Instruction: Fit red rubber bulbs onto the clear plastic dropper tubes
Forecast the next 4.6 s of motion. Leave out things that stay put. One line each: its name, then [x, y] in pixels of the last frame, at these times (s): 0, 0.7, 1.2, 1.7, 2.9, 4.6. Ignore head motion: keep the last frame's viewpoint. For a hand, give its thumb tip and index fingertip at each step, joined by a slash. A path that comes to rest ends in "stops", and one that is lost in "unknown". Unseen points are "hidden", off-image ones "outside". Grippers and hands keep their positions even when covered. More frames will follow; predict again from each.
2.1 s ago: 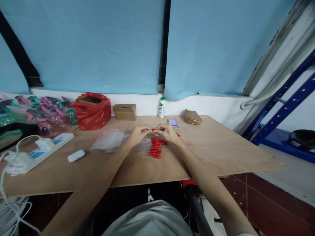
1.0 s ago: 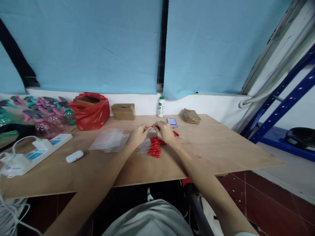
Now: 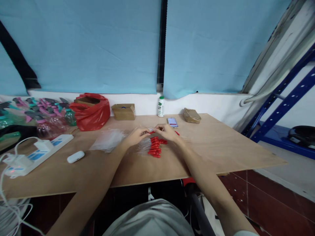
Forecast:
right hand: [154, 130]/[155, 132] [169, 125]/[170, 128] [171, 124]/[171, 127] [175, 124]/[174, 125] [175, 128]/[174, 129] [163, 125]/[162, 123]

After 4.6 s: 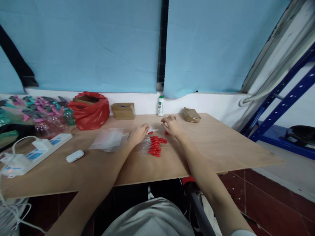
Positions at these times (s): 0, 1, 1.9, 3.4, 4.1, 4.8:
clear dropper with red bulb: [149, 133] [147, 134] [147, 130] [149, 126] [151, 128] [151, 130]
left hand: [148, 129]/[150, 130] [145, 135]/[148, 135] [148, 132]/[149, 130] [151, 127]/[151, 128] stops
right hand: [162, 124]/[162, 122] [162, 125]/[162, 125] [175, 121]/[175, 121] [158, 128]/[157, 126] [154, 128]/[154, 129] [154, 129]/[154, 130]

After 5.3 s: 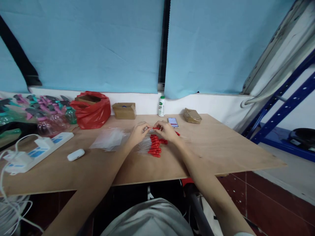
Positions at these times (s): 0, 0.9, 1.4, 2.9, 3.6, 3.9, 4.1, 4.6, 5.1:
left hand: [151, 129]/[152, 130] [151, 129]/[151, 130] [152, 130]/[151, 131] [152, 131]/[151, 130] [152, 130]/[150, 131] [151, 131]/[150, 131] [151, 130]/[150, 130] [149, 134]/[149, 135] [148, 134]/[149, 135]
right hand: [155, 130]/[155, 129] [155, 129]/[155, 129] [155, 130]/[154, 130] [155, 130]/[154, 131] [154, 130]/[153, 131] [154, 131]/[153, 130] [153, 131]/[152, 129] [166, 121]/[165, 124] [159, 129]/[157, 129]

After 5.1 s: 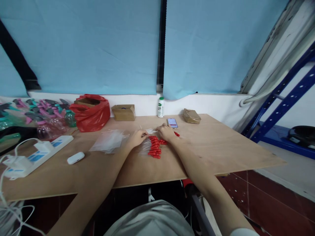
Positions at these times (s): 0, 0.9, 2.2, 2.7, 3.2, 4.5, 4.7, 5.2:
red rubber bulb: hidden hidden [177, 132] [177, 131] [164, 124] [153, 129] stops
left hand: [148, 136]/[149, 136] [147, 130]/[148, 129] [148, 131]/[149, 130] [148, 131]/[149, 130] [148, 128]/[150, 130] [151, 131]/[152, 130] stops
right hand: [158, 130]/[156, 130] [157, 130]/[154, 128] [180, 135]/[175, 133] [180, 134]/[175, 132] [167, 127]/[161, 125] [154, 130]/[153, 130] stops

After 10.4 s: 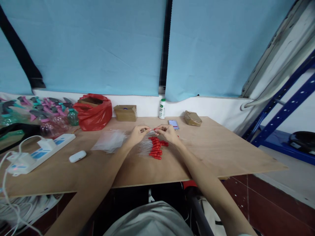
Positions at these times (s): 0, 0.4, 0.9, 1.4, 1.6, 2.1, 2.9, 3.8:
red rubber bulb: [155, 130] [155, 127] [155, 128] [155, 130] [155, 129] [159, 124] [154, 128] [154, 127]
clear plastic dropper tube: [149, 130] [148, 128] [149, 129] [149, 129] [149, 129] [150, 123] [147, 128] [147, 127]
left hand: [152, 129]/[152, 131] [151, 128]/[151, 130] [152, 129]/[152, 131] [152, 130]/[152, 131] [152, 130]/[153, 131] [143, 119]/[147, 121] [137, 120]/[139, 127] [136, 120]/[140, 126]
right hand: [155, 130]/[155, 130] [155, 129]/[155, 128] [156, 129]/[155, 129] [156, 131]/[155, 130] [156, 131]/[155, 130] [158, 126]/[157, 124] [154, 129]/[154, 129] [154, 129]/[153, 128]

